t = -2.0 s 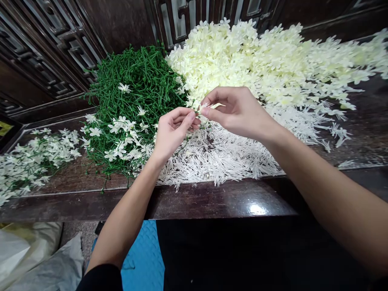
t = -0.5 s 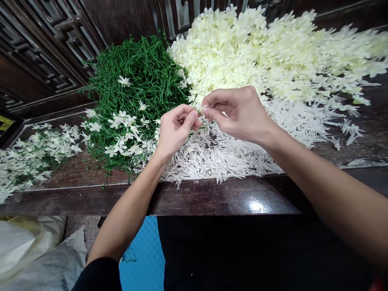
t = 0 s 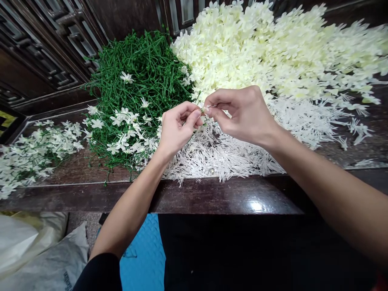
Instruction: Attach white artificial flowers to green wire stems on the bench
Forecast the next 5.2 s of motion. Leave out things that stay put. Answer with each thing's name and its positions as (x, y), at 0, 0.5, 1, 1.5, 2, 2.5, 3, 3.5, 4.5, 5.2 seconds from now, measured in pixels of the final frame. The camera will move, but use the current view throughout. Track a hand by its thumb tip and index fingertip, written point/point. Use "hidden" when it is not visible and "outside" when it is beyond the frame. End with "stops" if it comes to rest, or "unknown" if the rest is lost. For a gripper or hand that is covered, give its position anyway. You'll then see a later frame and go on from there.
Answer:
green wire stem with white blossoms: (201, 113) (203, 105) (201, 109) hidden hidden hidden hidden hidden hidden hidden
small white artificial flower: (206, 109) (208, 95) hidden hidden hidden hidden hidden hidden hidden hidden
white plastic stamen: hidden hidden hidden hidden hidden hidden (216, 104) (213, 103) (207, 99) (206, 104)
left hand: (203, 111)/(202, 118) (202, 102)/(204, 106) (190, 98)/(189, 89) (213, 114)/(211, 108) (203, 112)/(210, 109) (206, 117)/(205, 103) (209, 112)/(206, 108) (205, 108)/(203, 106) (196, 105)/(200, 100) (201, 108)/(204, 104)
right hand: (203, 114)/(202, 118) (210, 97)/(212, 97) (224, 111)/(216, 113) (205, 112)/(209, 103) (229, 122)/(225, 121) (233, 117)/(219, 114) (215, 111)/(217, 105) (206, 108)/(210, 102) (204, 103)/(212, 99) (205, 106)/(207, 108)

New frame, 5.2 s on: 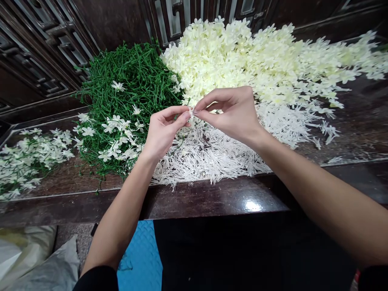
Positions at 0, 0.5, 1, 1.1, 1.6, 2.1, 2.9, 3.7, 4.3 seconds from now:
small white artificial flower: (192, 114) (191, 114) (191, 116) (191, 116) (190, 112) (192, 113) (199, 110) stops
left hand: (190, 115)/(192, 111) (190, 115)/(191, 111) (193, 118)/(194, 114) (194, 119)/(194, 114) (195, 119)/(188, 111) (192, 114)/(190, 110) (169, 93)/(182, 102) (191, 114)/(188, 113) (184, 113)/(190, 115)
right hand: (193, 113)/(195, 116) (191, 118)/(192, 115) (190, 117)/(192, 116) (190, 117)/(192, 116) (184, 116)/(188, 111) (187, 122)/(195, 120) (190, 120)/(199, 117) (190, 121)/(199, 118) (194, 116)/(199, 116)

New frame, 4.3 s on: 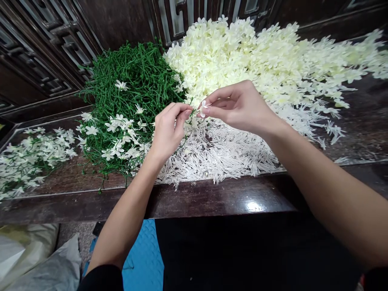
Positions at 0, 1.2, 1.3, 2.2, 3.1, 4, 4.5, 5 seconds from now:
green wire stem with white blossoms: (194, 112) (195, 117) (196, 117) (197, 119) (197, 119) (196, 122) (153, 90) hidden
small white artificial flower: (203, 108) (202, 112) (201, 112) (202, 116) (202, 117) (198, 117) (164, 91) hidden
left hand: (187, 112)/(193, 114) (191, 116)/(196, 122) (191, 116)/(195, 122) (198, 115)/(196, 122) (194, 117)/(196, 125) (191, 119)/(194, 128) (151, 88)/(155, 93) (110, 85)/(111, 71)
right hand: (198, 115)/(203, 114) (199, 118)/(201, 120) (199, 118)/(201, 122) (194, 125)/(203, 122) (199, 123)/(201, 126) (198, 124)/(199, 128) (227, 73)/(231, 79) (212, 118)/(205, 125)

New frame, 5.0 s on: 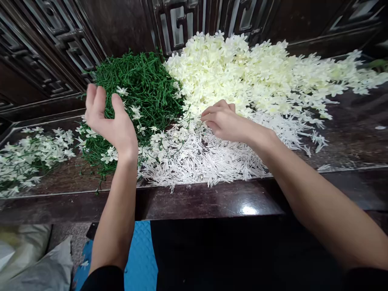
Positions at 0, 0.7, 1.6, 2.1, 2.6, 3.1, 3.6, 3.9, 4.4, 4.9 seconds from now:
forked green sprig with white flowers: hidden (198, 116) (192, 107) (198, 108) (206, 107) (200, 114) (189, 114) (168, 143) hidden hidden
green sprig with white flowers: hidden hidden hidden (180, 126) (164, 118) (175, 126) (173, 138) hidden hidden hidden
bare forked green wire stem: hidden hidden hidden hidden hidden hidden hidden hidden (186, 110) (189, 98)
left hand: (113, 92)/(114, 79) (182, 127)/(189, 126) (186, 133)/(189, 128) (172, 113)/(173, 114) (156, 112)/(161, 103) (176, 115)/(173, 110) (176, 123)/(175, 118) (169, 103)/(177, 111) (181, 152)/(182, 148) (180, 123)/(180, 124)
right hand: (209, 124)/(201, 130) (210, 114)/(202, 119) (209, 105)/(208, 101) (213, 99)/(209, 97) (224, 95)/(217, 95) (216, 102)/(211, 100) (207, 105)/(207, 101) (188, 141)/(187, 139) (189, 113)/(185, 105) (203, 94)/(202, 92)

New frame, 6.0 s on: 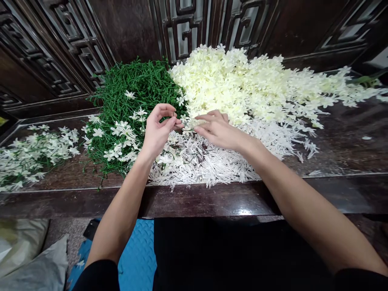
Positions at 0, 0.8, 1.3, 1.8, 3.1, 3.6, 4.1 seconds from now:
small cream flower head: hidden (194, 124) (190, 126) (191, 129) (197, 134) (193, 130) hidden
left hand: (178, 117)/(176, 111) (196, 129)/(194, 124) (189, 126)/(185, 127) (195, 132)/(189, 127) (196, 141)/(198, 142) (189, 132)/(192, 137) (186, 130)/(190, 135)
right hand: (194, 125)/(197, 136) (193, 129)/(196, 127) (200, 130)/(198, 130) (199, 137)/(193, 139) (206, 134)/(198, 138) (199, 130)/(199, 131) (200, 123)/(204, 130)

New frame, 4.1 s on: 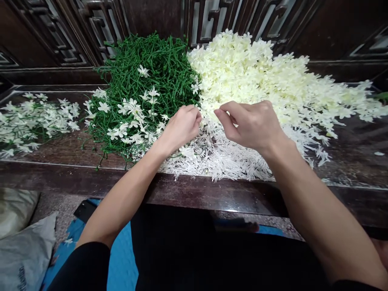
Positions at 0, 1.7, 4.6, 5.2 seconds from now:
left hand: (197, 118)/(199, 125) (195, 112)/(195, 116) (202, 106)/(199, 111) (220, 105)/(212, 112)
right hand: (216, 111)/(216, 121) (193, 276)/(194, 269) (193, 218)/(193, 227) (185, 228)/(185, 239)

